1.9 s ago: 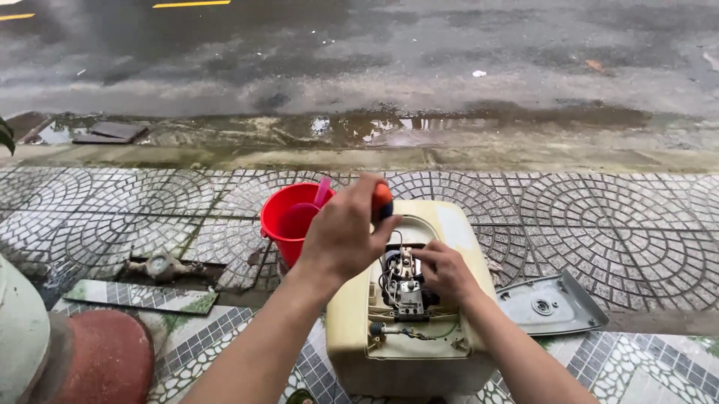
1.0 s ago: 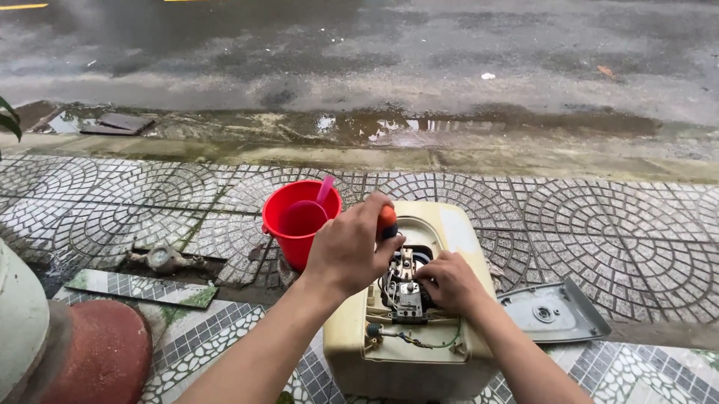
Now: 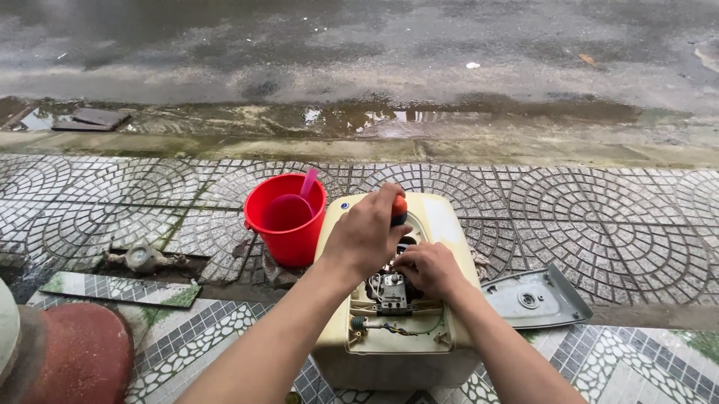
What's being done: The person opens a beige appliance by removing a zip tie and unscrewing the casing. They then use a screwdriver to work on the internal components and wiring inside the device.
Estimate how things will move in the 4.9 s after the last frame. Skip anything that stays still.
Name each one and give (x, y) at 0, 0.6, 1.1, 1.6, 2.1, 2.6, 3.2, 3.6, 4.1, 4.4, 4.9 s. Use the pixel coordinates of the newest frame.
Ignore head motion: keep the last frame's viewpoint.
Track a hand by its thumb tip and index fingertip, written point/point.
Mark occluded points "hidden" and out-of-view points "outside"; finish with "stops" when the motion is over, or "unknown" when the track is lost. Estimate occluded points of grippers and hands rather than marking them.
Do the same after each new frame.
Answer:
orange and dark blue screwdriver: (397, 223) (388, 217) (389, 215) (394, 215) (384, 207) (382, 210) (393, 209) (391, 212) (390, 218) (395, 218) (396, 220)
left hand: (407, 229)/(402, 199) (399, 220)/(388, 196) (400, 219)/(390, 193) (402, 219)/(402, 188) (399, 212)/(382, 191) (399, 216)/(386, 191) (410, 208)/(398, 193) (402, 210)/(402, 181) (412, 196)/(407, 174) stops

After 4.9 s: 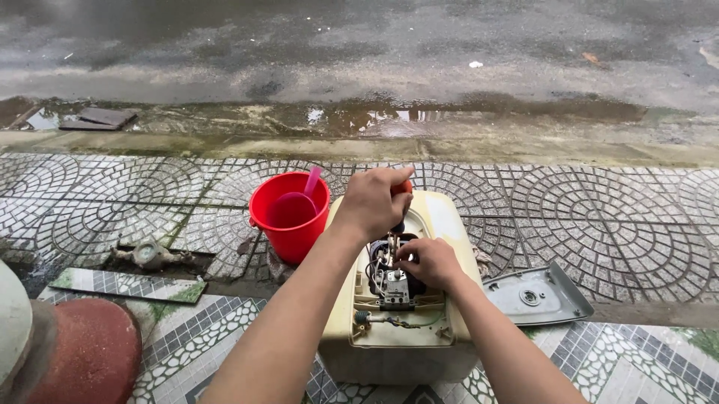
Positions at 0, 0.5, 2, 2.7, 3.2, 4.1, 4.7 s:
orange and dark blue screwdriver: (400, 218) (398, 219) (396, 219) (393, 218) (389, 219) (373, 214) (387, 221)
left hand: (410, 197)/(415, 174) (414, 194)/(415, 176) (408, 188)/(414, 172) (409, 191)/(410, 175) (399, 193)/(398, 173) (370, 193)/(372, 175) (393, 200)/(397, 176)
right hand: (398, 265)/(395, 260) (398, 265)/(395, 259) (398, 265)/(394, 259) (398, 264)/(394, 258) (410, 265)/(397, 255) (580, 271)/(582, 250) (612, 314)/(597, 287)

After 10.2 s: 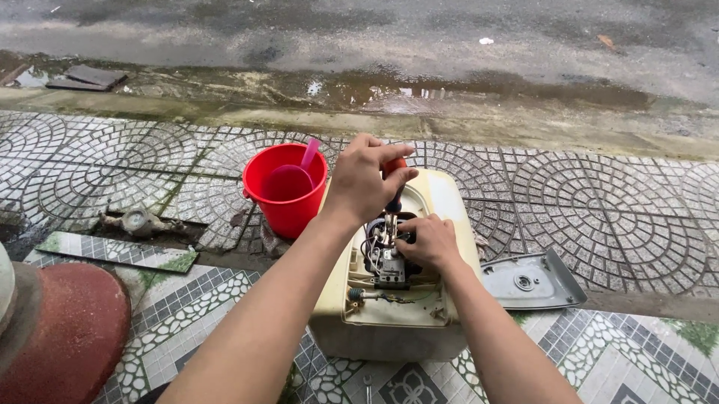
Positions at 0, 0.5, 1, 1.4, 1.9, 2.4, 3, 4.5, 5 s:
left hand: (408, 171)/(408, 152) (407, 172)/(407, 154) (406, 169)/(410, 150) (409, 175)/(411, 156) (410, 180)/(420, 161) (396, 176)/(403, 148) (399, 185)/(404, 153) (428, 177)/(420, 153) (420, 173)/(415, 152)

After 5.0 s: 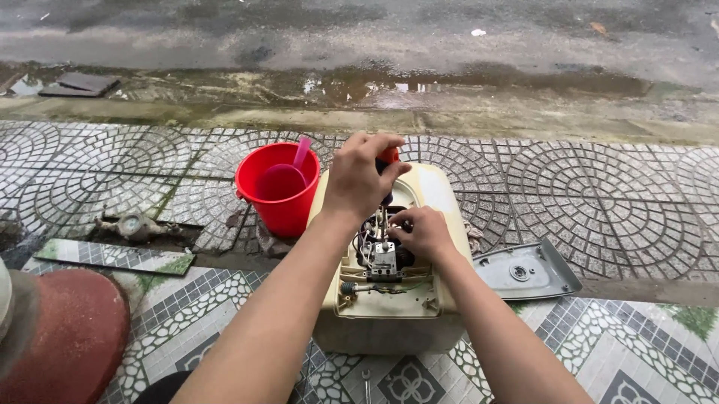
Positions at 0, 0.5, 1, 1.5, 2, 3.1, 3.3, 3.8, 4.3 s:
orange and dark blue screwdriver: (386, 190) (379, 189) (374, 184) (346, 163) (366, 175) (377, 189) (381, 192) stops
left hand: (405, 167)/(399, 146) (391, 167)/(392, 146) (384, 156)/(385, 130) (336, 114)/(342, 87) (380, 139)/(378, 120) (391, 161)/(387, 144) (394, 166)/(392, 148) (394, 166)/(393, 149) (398, 169)/(400, 151)
right hand: (391, 229)/(390, 221) (404, 228)/(396, 217) (409, 231)/(413, 230) (384, 238)/(385, 232) (386, 230)/(386, 227) (396, 232)/(392, 227) (396, 232)/(391, 226) (397, 219)/(398, 218) (385, 235)/(382, 229)

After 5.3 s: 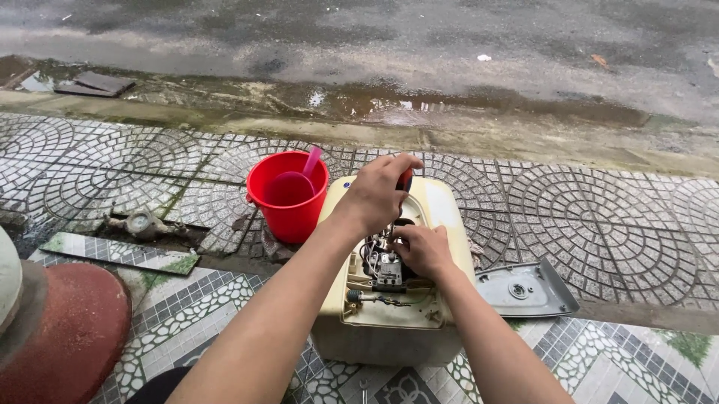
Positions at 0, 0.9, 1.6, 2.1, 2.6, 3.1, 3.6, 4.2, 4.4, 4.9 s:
orange and dark blue screwdriver: (399, 199) (399, 207) hidden hidden hidden hidden (389, 221) (391, 221) (391, 221) (388, 214)
left hand: (405, 194)/(419, 167) (403, 208)/(417, 186) (425, 187)/(394, 182) (409, 198)/(400, 174) (408, 200)/(407, 165) (396, 199)/(419, 175) (411, 198)/(418, 167) (430, 185)/(401, 170) (407, 197)/(426, 169) (403, 190)/(403, 170)

